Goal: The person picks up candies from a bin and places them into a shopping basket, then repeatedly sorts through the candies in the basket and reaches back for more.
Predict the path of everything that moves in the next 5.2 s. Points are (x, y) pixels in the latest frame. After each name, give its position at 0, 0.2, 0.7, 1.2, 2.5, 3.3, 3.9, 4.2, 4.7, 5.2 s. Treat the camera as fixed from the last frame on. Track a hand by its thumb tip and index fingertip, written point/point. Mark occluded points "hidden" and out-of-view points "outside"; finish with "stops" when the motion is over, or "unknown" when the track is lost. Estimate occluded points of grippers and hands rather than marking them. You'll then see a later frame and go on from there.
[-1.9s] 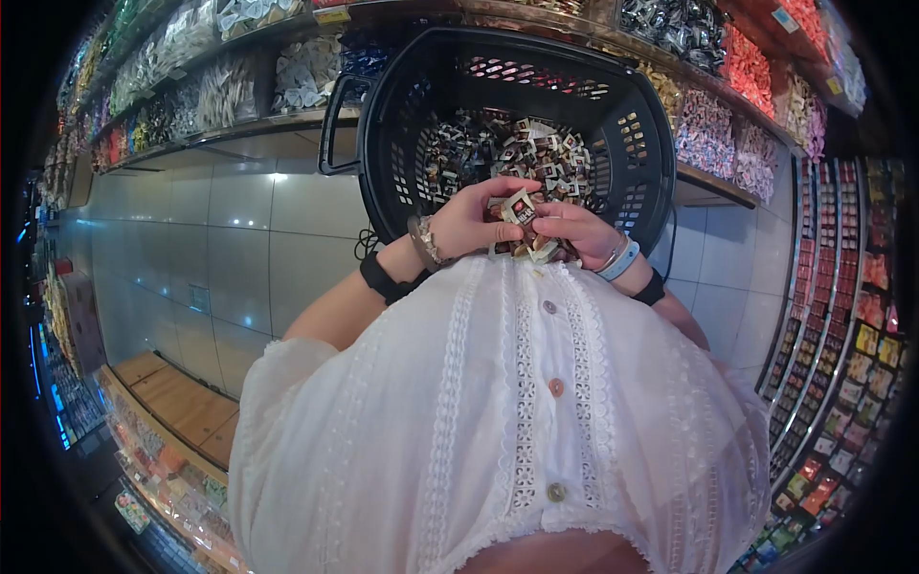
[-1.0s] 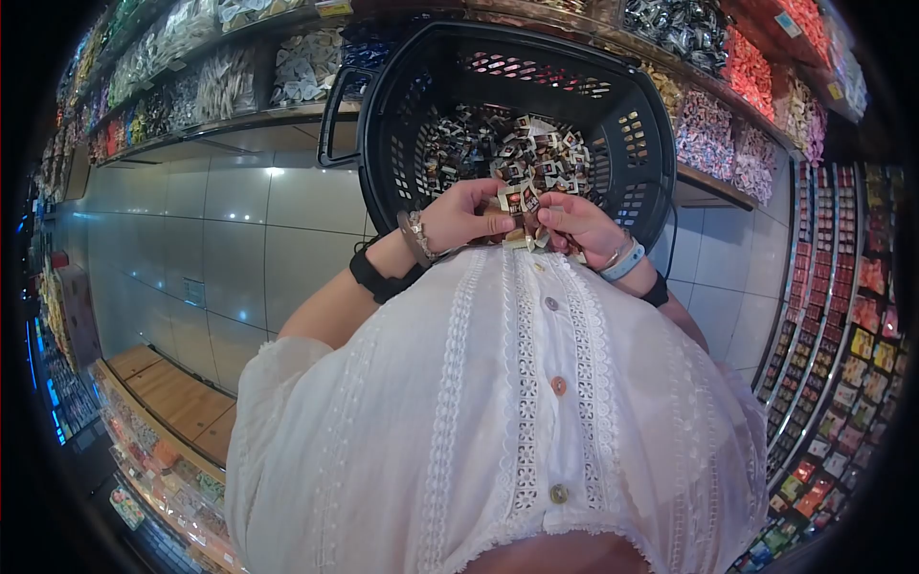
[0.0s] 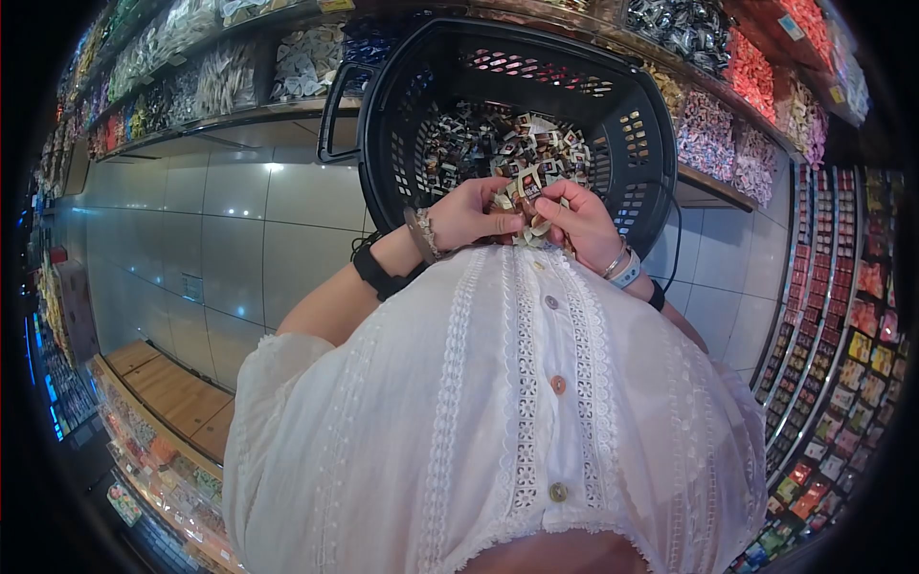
bunch of brown-and-cream wrapped candies: (527, 204) (527, 204) (526, 205) (525, 173) outside outside hidden hidden hidden hidden
few brown-and-cream wrapped candies: hidden hidden hidden hidden hidden hidden outside outside (444, 61) (436, 54)
brown-and-cream wrapped candy: hidden hidden hidden hidden (362, 108) (362, 108) (360, 108) (383, 101) (422, 60) (425, 55)
left hand: (523, 222)/(530, 202) (523, 219)/(529, 204) (523, 220)/(533, 190) (508, 190)/(512, 151) (371, 114)/(370, 105) (370, 112)/(368, 105) (368, 113)/(368, 98) (381, 102)/(378, 79) (431, 63)/(428, 40) (432, 54)/(426, 29)
right hand: (541, 202)/(539, 198) (541, 205)/(540, 201) (540, 206)/(531, 204) (536, 172)/(525, 167) outside outside outside outside (447, 81)/(453, 68) (444, 64)/(437, 64)

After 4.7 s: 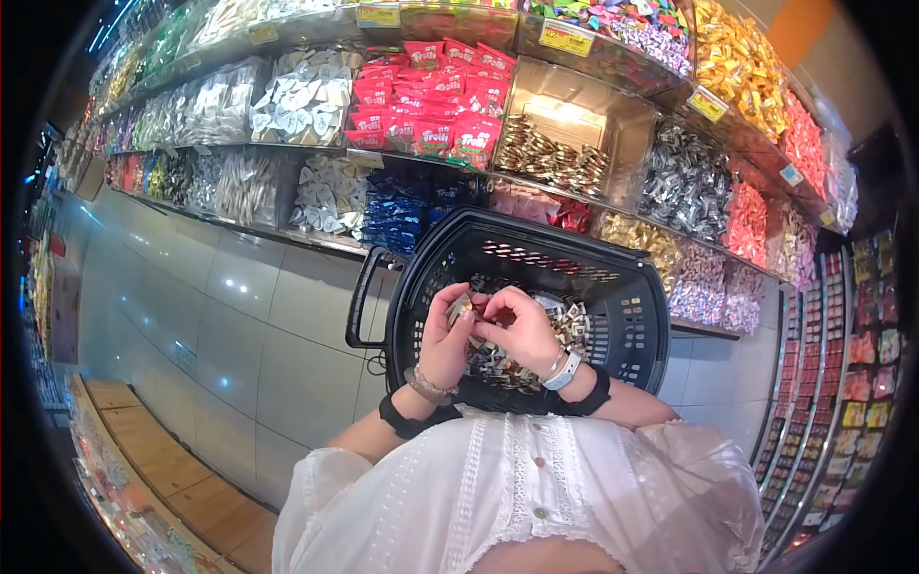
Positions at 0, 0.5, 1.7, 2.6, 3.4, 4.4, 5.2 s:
few brown-and-cream wrapped candies: (480, 309) (475, 306) (531, 235) (547, 134) hidden hidden hidden
left hand: (470, 315)/(467, 286) (472, 311)/(467, 279) (481, 319)/(467, 262) (474, 305)/(481, 294) (471, 308)/(477, 293) (454, 282)/(465, 284) (510, 338)/(514, 325)
right hand: (480, 326)/(487, 313) (481, 318)/(473, 308) (535, 242)/(529, 237) (546, 135)/(548, 124) (557, 126)/(555, 106) (517, 352)/(519, 352) (513, 329)/(513, 312)

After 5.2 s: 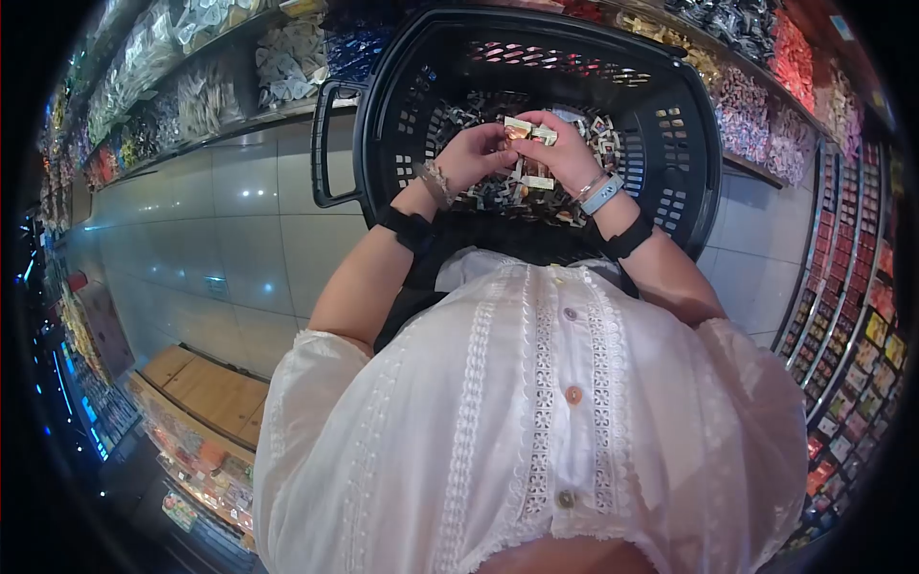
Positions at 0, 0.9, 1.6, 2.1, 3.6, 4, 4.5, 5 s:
bunch of brown-and-cream wrapped candies: (530, 148) (549, 157) (546, 150) (545, 144) outside outside outside hidden
left hand: (516, 155)/(520, 138) (524, 143)/(528, 128) (528, 145)/(523, 111) (527, 139)/(525, 113) (449, 77)/(462, 69) (420, 86)/(432, 82) (436, 91)/(444, 94) (442, 84)/(449, 82)
right hand: (517, 143)/(515, 121) (540, 155)/(537, 135) (544, 147)/(538, 129) (547, 148)/(538, 117) outside outside outside outside

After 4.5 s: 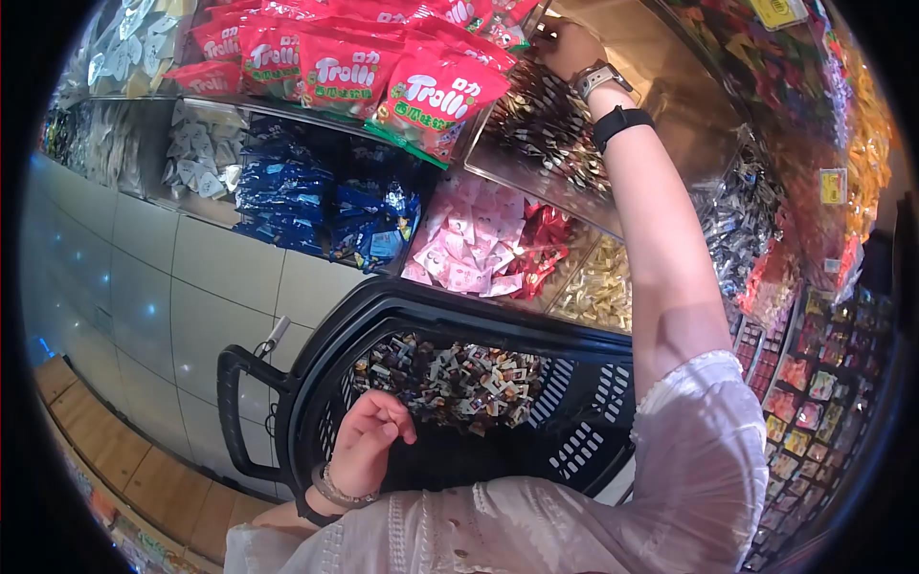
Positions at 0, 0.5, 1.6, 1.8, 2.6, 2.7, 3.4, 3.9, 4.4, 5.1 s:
bunch of brown-and-cream wrapped candies: hidden hidden hidden hidden (508, 372) (526, 382) (559, 397) (557, 397) (559, 396) (555, 383)
left hand: (392, 428)/(397, 413) (398, 412)/(407, 405) (433, 376)/(438, 364) (499, 340)/(501, 336) (495, 385)/(489, 368) (512, 393)/(502, 379) (530, 395)/(525, 382) (529, 392)/(538, 377) (534, 403)/(554, 374) (535, 402)/(524, 390)
right hand: (537, 44)/(539, 23) (635, 86)/(620, 35) (442, 413)/(435, 382) (440, 409)/(435, 386) (504, 387)/(501, 369) (525, 394)/(525, 365) (574, 400)/(577, 372) (564, 393)/(571, 378) (567, 386)/(566, 368) (563, 384)/(570, 362)

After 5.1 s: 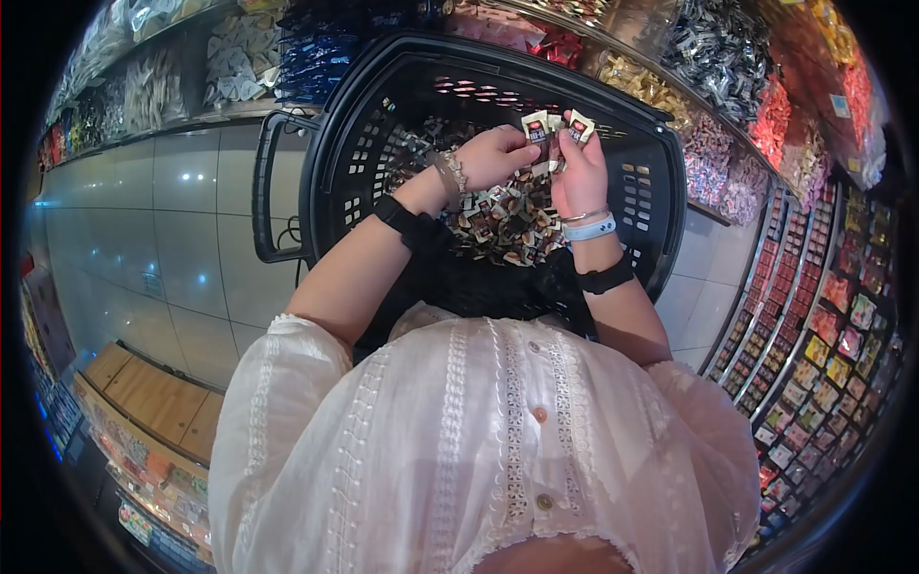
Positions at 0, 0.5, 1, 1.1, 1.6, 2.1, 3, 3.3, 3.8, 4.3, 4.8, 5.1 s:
bunch of brown-and-cream wrapped candies: (557, 135) (547, 134) (540, 137) (542, 138) (554, 141) (551, 131) (548, 125) (542, 132) (531, 120) (529, 107) outside outside
left hand: (540, 148)/(534, 154) (536, 149)/(524, 153) (527, 160)/(523, 151) (530, 161)/(527, 151) (536, 143)/(535, 149) (538, 143)/(534, 141) (545, 141)/(536, 142) (539, 146)/(528, 149) (528, 120)/(537, 123) (530, 126)/(531, 115) (473, 61)/(491, 51) (415, 53)/(440, 49)
right hand: (564, 132)/(568, 116) (554, 129)/(552, 114) (539, 137)/(534, 124) (545, 136)/(538, 124) (568, 128)/(555, 123) (568, 122)/(553, 116) (558, 120)/(554, 115) (554, 125)/(545, 119) (562, 142)/(550, 128) (539, 127)/(535, 107) outside outside

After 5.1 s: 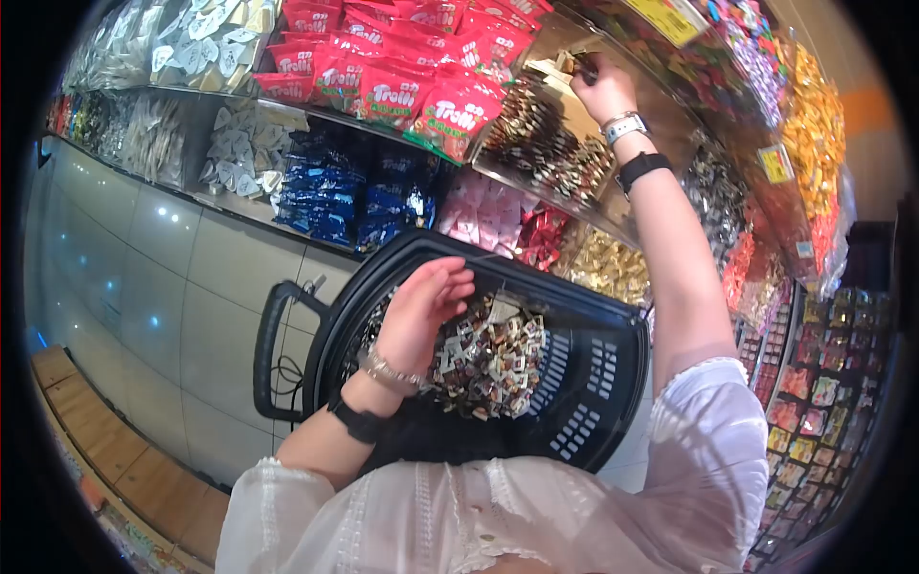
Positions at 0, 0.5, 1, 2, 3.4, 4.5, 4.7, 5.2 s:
bunch of brown-and-cream wrapped candies: (572, 66) (537, 64) (563, 78) hidden hidden hidden hidden hidden
bunch of brown-and-cream wrapped candies: hidden hidden hidden (497, 339) (587, 476) (586, 481) (593, 473) (602, 468)
left hand: (440, 272)/(460, 263) (370, 235)/(403, 219) (503, 355)/(505, 330) (497, 346)/(490, 335) (574, 498)/(575, 481) (553, 480)/(552, 458) (571, 484)/(573, 463) (588, 494)/(589, 471)
right hand: (577, 74)/(585, 58) (532, 68)/(529, 52) (571, 90)/(567, 56) (608, 425)/(614, 399) (601, 471)/(588, 468) (602, 495)/(600, 481) (605, 482)/(601, 466) (598, 477)/(586, 459)

